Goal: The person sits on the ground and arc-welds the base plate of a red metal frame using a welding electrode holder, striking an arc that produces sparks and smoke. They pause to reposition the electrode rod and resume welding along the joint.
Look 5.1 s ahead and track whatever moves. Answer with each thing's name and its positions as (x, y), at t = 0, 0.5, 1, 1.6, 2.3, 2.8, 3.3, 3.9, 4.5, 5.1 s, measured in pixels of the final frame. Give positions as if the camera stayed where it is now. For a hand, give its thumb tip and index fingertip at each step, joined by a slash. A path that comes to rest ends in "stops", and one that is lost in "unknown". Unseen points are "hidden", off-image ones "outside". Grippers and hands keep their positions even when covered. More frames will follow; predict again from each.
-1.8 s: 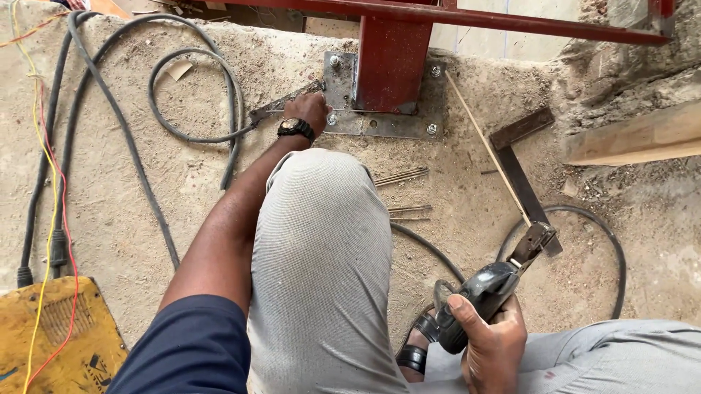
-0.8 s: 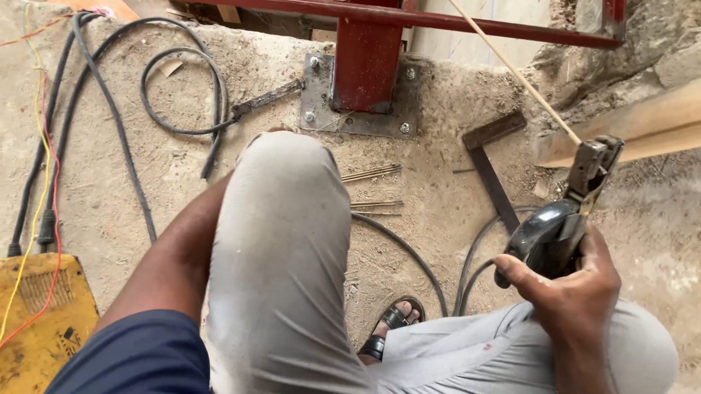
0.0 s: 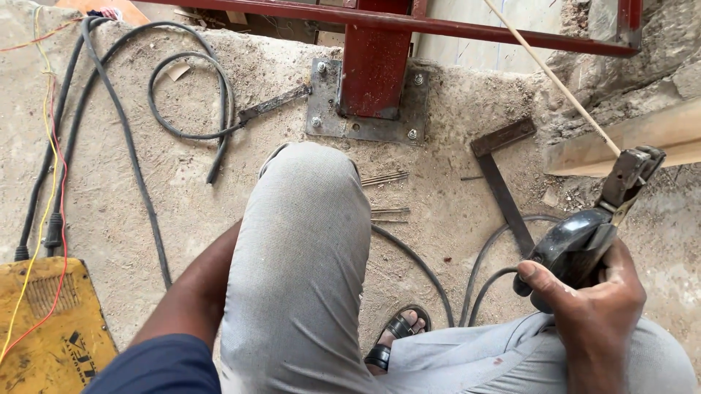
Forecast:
black electrode holder with welding rod: (589, 233) (596, 242) (641, 221) (639, 297) (604, 225) (580, 174) (596, 196) (605, 206) (604, 206) (598, 205)
thin bare metal filler rod: hidden (343, 58) (457, 6) (452, 83) (447, 149) (439, 141) (432, 141) (423, 134) (418, 130) (417, 129)
left hand: (325, 185)/(329, 171) (290, 85)/(293, 103) outside (447, 147)/(451, 151) (467, 152)/(467, 156) (452, 137)/(461, 145) (448, 137)/(461, 146) (449, 129)/(459, 132) (439, 128)/(448, 134) (433, 128)/(438, 133)
right hand: (523, 263)/(569, 233) (526, 271)/(571, 239) (601, 225)/(664, 175) (641, 308)/(665, 253) unknown

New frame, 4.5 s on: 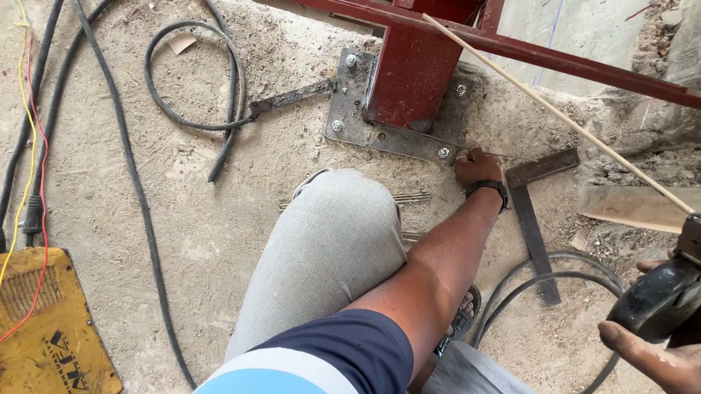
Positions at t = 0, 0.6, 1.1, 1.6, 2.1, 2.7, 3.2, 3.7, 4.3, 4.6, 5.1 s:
black electrode holder with welding rod: (665, 290) (653, 283) (655, 278) (646, 269) (564, 273) (564, 276) (529, 259) (508, 251) (498, 248) stops
left hand: (474, 146)/(482, 153) (468, 145)/(470, 149) (465, 144)/(482, 153) stops
right hand: (601, 333)/(626, 295) (589, 334)/(612, 320) (656, 296)/(618, 291) (586, 318)/(615, 285) (535, 331)/(596, 267) (531, 329)/(591, 257) (509, 311)/(548, 245) (489, 301)/(545, 216) (480, 296)/(535, 216) (480, 296)/(528, 219) (480, 296)/(523, 223)

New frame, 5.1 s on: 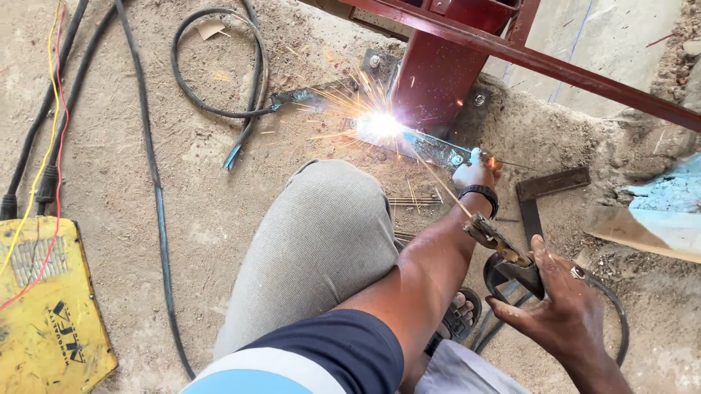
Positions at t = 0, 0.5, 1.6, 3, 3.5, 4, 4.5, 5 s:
left hand: (476, 149)/(484, 156) (478, 149)/(488, 156) (474, 150)/(481, 160) (477, 151)/(488, 158) (486, 157)/(489, 157) stops
right hand: (489, 305)/(538, 235) (491, 311)/(535, 245) (488, 302)/(526, 247) stops

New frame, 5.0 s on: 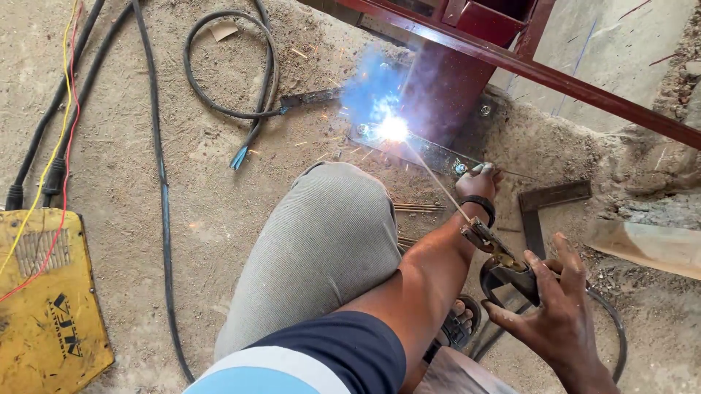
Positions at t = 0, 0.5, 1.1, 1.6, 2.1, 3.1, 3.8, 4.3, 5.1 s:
right hand: (489, 310)/(529, 254) (485, 311)/(537, 249) (488, 311)/(536, 249) (485, 314)/(531, 251) (488, 312)/(530, 251) (491, 312)/(538, 255) (486, 308)/(528, 251) (488, 308)/(528, 252) (488, 308)/(548, 246)

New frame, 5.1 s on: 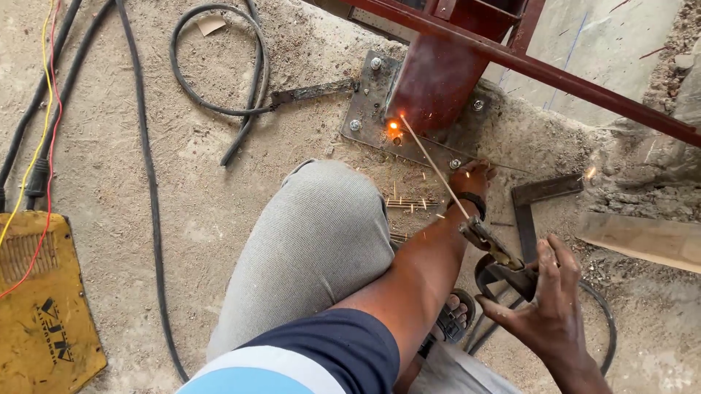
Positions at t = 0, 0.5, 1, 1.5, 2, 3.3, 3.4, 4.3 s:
black electrode holder with welding rod: (498, 260) (490, 261) (488, 260) (487, 260) (488, 262) (545, 281) (575, 286) (600, 276)
thin bare metal filler rod: (460, 152) (460, 151) (459, 150) (457, 151) (460, 155) (476, 159) (491, 150) (491, 150)
left hand: (485, 162)/(488, 160) (487, 162)/(488, 160) (486, 162)/(488, 160) (485, 162)/(486, 159) (486, 163)/(485, 162) (498, 177)/(501, 179) (514, 204)/(517, 210) (580, 282)/(573, 284)
right hand: (480, 305)/(539, 243) (475, 309)/(518, 256) (474, 308)/(518, 257) (473, 303)/(515, 255) (475, 307)/(514, 258) (517, 316)/(604, 270) (536, 318)/(633, 289) (547, 305)/(582, 311)

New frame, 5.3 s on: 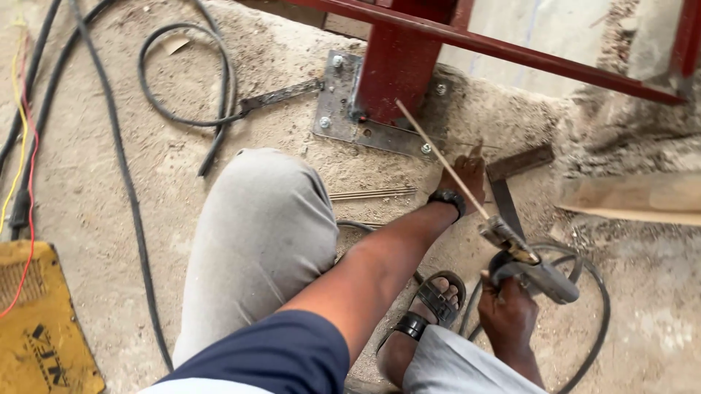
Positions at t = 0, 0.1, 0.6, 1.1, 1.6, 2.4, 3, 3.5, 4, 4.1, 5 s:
black electrode holder with welding rod: (524, 263) (513, 259) (495, 242) (490, 236) stops
left hand: (479, 191)/(478, 156) (477, 182)/(477, 150) (474, 176)/(475, 143) (470, 173)/(477, 145) (470, 175)/(481, 144) (470, 173)/(481, 140) (467, 176)/(478, 143) stops
right hand: (486, 276)/(494, 273) (478, 275)/(486, 271) (464, 259)/(472, 254) (461, 256)/(468, 252) (460, 253)/(467, 243) (459, 254)/(468, 248) stops

